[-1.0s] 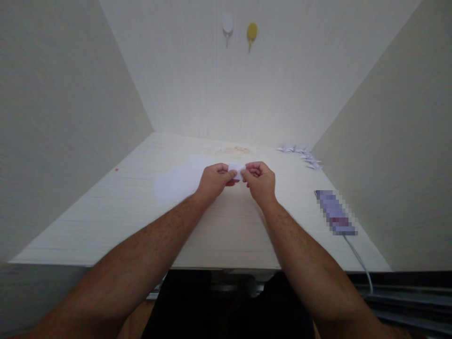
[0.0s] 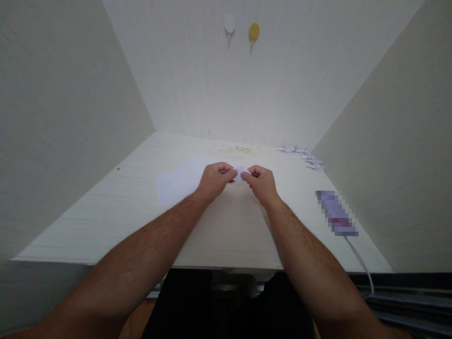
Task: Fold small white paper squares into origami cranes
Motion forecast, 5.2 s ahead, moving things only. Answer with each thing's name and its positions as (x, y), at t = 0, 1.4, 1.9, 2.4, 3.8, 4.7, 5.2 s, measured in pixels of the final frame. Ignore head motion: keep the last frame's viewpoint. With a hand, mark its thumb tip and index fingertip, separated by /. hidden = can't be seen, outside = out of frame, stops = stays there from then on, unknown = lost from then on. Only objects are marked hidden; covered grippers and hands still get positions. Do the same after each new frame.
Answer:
small folded white paper: (240, 174) (242, 169) (242, 168) (235, 173) (233, 179) (229, 166) (234, 172)
left hand: (241, 171)/(236, 173) (239, 169)/(235, 169) (241, 175)/(235, 174) (239, 170)/(234, 174) (238, 189)/(238, 182) (238, 171)/(233, 167) (238, 167)/(235, 171)
right hand: (242, 173)/(245, 177) (244, 171)/(247, 176) (245, 170)/(246, 177) (243, 175)/(240, 167) (240, 186)/(240, 185) (241, 176)/(245, 172) (239, 175)/(241, 178)

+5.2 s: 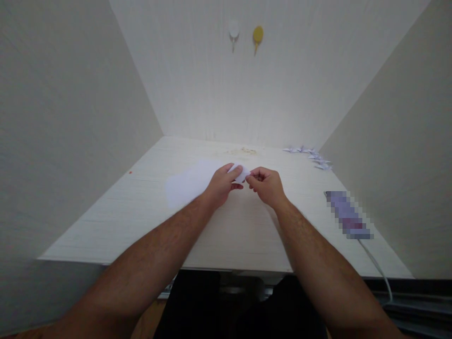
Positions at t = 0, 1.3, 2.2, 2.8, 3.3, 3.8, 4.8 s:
right hand: (245, 177)/(248, 179) (251, 174)/(251, 172) (252, 173)/(254, 174) (249, 172)/(251, 175) (251, 170)/(253, 173) (253, 169)/(255, 172) (249, 173)/(252, 169)

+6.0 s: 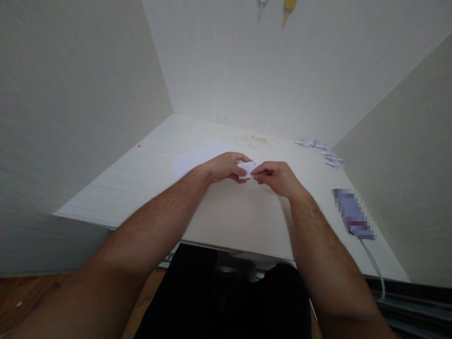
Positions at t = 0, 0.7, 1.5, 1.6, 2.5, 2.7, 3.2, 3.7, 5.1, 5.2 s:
small folded white paper: (246, 169) (252, 166) (256, 165) (256, 165) (257, 167) (253, 166) (254, 168) (255, 164) (248, 160) (248, 163)
left hand: (248, 176)/(253, 166) (253, 176)/(256, 164) (255, 174)/(259, 162) (255, 174)/(259, 162) (259, 173)/(258, 168) (260, 175)/(259, 165) (257, 178)/(259, 164) (258, 174)/(257, 161) (254, 162)/(248, 160) (253, 162)/(248, 162)
right hand: (254, 177)/(253, 175) (258, 170)/(262, 171) (261, 163)/(266, 166) (261, 163)/(266, 166) (259, 164)/(267, 164) (257, 167)/(264, 165) (258, 166)/(267, 162) (259, 163)/(268, 158) (250, 166)/(255, 171) (251, 166)/(256, 171)

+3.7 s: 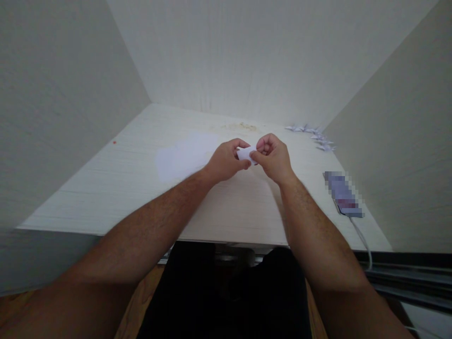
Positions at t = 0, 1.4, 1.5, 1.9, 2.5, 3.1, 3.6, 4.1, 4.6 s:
left hand: (251, 165)/(249, 151) (245, 152)/(240, 150) (245, 152)/(239, 152) (243, 159)/(239, 161) (246, 152)/(239, 150) (247, 153)/(243, 154) (248, 152)/(243, 153) (247, 149)/(245, 154) (243, 147)/(240, 153)
right hand: (251, 153)/(260, 147) (242, 156)/(248, 162) (243, 157)/(249, 162) (251, 149)/(253, 153) (250, 151)/(253, 144) (252, 152)/(254, 143) (248, 151)/(253, 145) (251, 151)/(247, 149) (250, 152)/(245, 155)

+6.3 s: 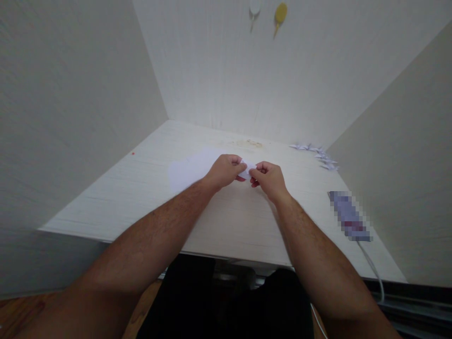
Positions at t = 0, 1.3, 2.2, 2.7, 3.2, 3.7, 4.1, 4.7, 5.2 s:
left hand: (248, 166)/(247, 170) (253, 169)/(247, 169) (252, 167)/(246, 168) (246, 154)/(246, 162) (251, 168)/(247, 171) (250, 167)/(247, 170) (249, 161)/(245, 165) (246, 158)/(249, 171) (248, 178)/(245, 177)

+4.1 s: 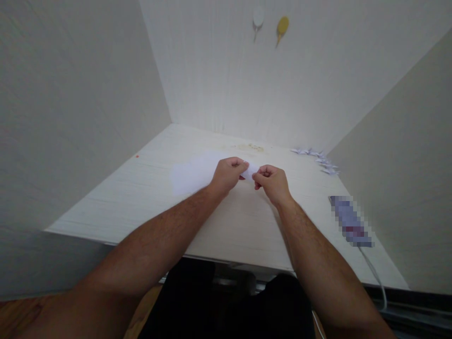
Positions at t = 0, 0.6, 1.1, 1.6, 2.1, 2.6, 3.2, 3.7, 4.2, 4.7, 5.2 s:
small folded white paper: (250, 172) (245, 172) (248, 175) (252, 174) (252, 173) (253, 176) (251, 172) (249, 172) (240, 165) (254, 175) (250, 172)
left hand: (251, 165)/(247, 170) (248, 162)/(250, 175) (250, 182)/(247, 181) (253, 183)/(253, 177) (253, 183)/(253, 177) (253, 178)/(251, 178) (251, 171)/(249, 176) (250, 169)/(247, 172) (243, 160)/(240, 162) (250, 178)/(249, 173) (249, 170)/(247, 178)
right hand: (253, 175)/(256, 177) (254, 173)/(251, 173) (253, 178)/(253, 179) (258, 173)/(261, 174) (259, 174)/(262, 173) (255, 177)/(261, 173) (253, 172)/(259, 164) (249, 177)/(253, 168) (245, 182)/(247, 175) (256, 168)/(258, 168) (256, 170)/(255, 171)

